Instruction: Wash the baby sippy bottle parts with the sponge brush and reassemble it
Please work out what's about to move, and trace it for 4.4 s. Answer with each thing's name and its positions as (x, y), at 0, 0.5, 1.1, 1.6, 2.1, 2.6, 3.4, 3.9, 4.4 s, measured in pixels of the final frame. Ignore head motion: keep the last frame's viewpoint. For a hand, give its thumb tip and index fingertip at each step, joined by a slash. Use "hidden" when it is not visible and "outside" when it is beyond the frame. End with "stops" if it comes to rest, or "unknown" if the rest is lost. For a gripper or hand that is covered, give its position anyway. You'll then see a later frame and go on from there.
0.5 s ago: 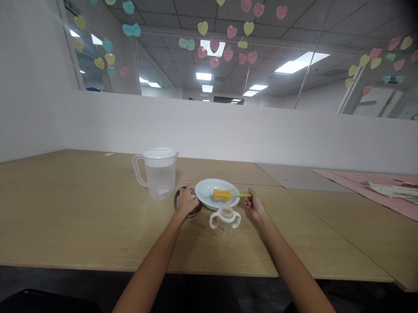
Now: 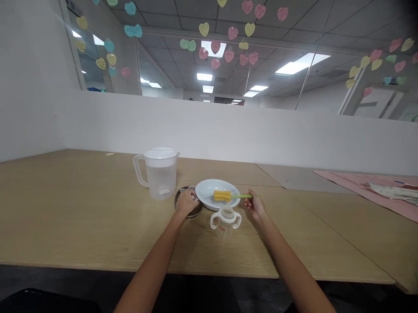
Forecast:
clear sippy bottle with white handles: (225, 222) (225, 222) (225, 222) (225, 222) (225, 222) (225, 222) (225, 222) (232, 221) (242, 227)

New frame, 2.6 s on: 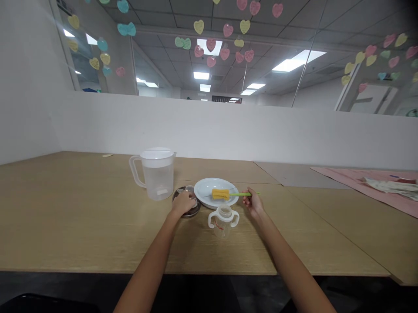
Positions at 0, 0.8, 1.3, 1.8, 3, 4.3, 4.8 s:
yellow sponge brush with green handle: (229, 195) (229, 194) (230, 194) (232, 191) (238, 182) (251, 181) (242, 191)
clear sippy bottle with white handles: (223, 221) (223, 221) (230, 220) (240, 225) (202, 185) (198, 186) (202, 186)
right hand: (247, 188)/(247, 193) (248, 188)/(248, 193) (248, 187)/(247, 192) (251, 186)/(250, 192) (252, 181)/(251, 189) (266, 186)/(263, 191) (244, 192)/(244, 192)

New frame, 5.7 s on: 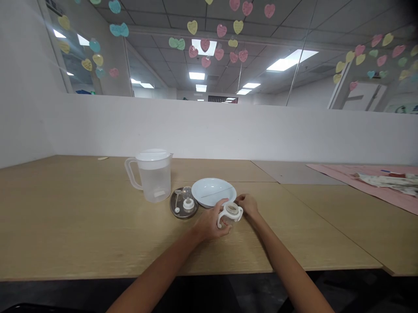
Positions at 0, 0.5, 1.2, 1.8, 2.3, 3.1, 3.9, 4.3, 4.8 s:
clear nipple with weighted straw: (178, 197) (178, 197) (178, 192) (179, 189) (196, 191) (207, 195) stops
left hand: (229, 228)/(229, 200) (227, 226)/(225, 200) (182, 199)/(181, 199) (178, 192)/(179, 188) (192, 191)/(198, 184) (202, 197)/(209, 192) (205, 197)/(208, 195) stops
right hand: (236, 202)/(237, 202) (237, 189)/(233, 187) (233, 194)/(230, 187) (236, 190)/(234, 190) (236, 191)/(234, 190) (243, 187)/(247, 187) (244, 185)/(247, 184) (244, 184)/(248, 183) (240, 185)/(244, 184)

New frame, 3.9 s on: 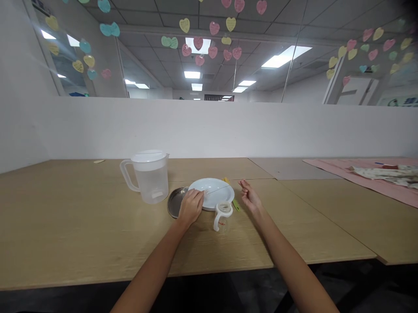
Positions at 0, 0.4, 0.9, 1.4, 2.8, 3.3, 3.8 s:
right hand: (241, 183)/(244, 182) (241, 182)/(245, 181) (238, 183)/(241, 182) (235, 184)/(237, 184) (234, 186)/(236, 186) (233, 187)/(235, 186) (229, 190)/(229, 189)

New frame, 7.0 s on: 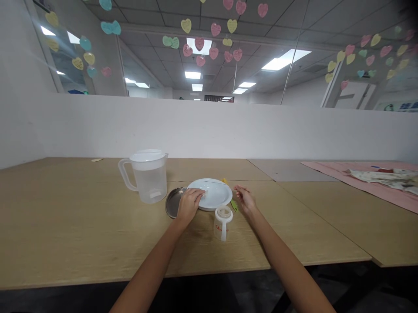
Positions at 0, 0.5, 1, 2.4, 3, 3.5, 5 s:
clear sippy bottle with white handles: (223, 223) (223, 223) (223, 223) (213, 220) (213, 219) (215, 218) (213, 215)
white screw collar ring: hidden hidden hidden (182, 205) (184, 196) (187, 184) (228, 210)
clear nipple with weighted straw: (204, 193) (201, 198) (197, 190) (215, 199) (216, 205) (217, 203) (221, 209)
thin wire straw brush: hidden (216, 194) hidden hidden (207, 196) (207, 196) hidden
left hand: (202, 194)/(206, 193) (199, 197)/(203, 198) (201, 189)/(199, 185) (215, 202)/(213, 200) (184, 199)/(185, 194) (184, 187)/(185, 185) (209, 209)/(213, 203)

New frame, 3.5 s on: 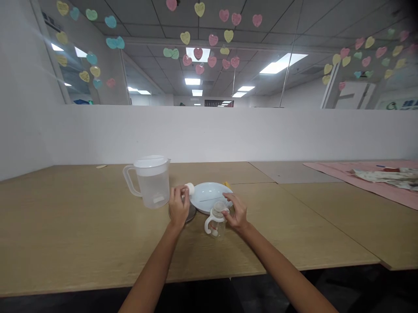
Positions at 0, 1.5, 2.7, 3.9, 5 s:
white screw collar ring: (189, 189) (231, 214) (220, 208) (218, 211) (217, 212)
left hand: (186, 192)/(188, 190) (212, 213)/(215, 207) (219, 215)/(217, 204) (216, 214)/(217, 202) (221, 218)/(217, 197)
right hand: (223, 212)/(223, 196) (222, 224)/(229, 209) (220, 212)/(223, 203) (214, 219)/(219, 203) (213, 219)/(220, 205)

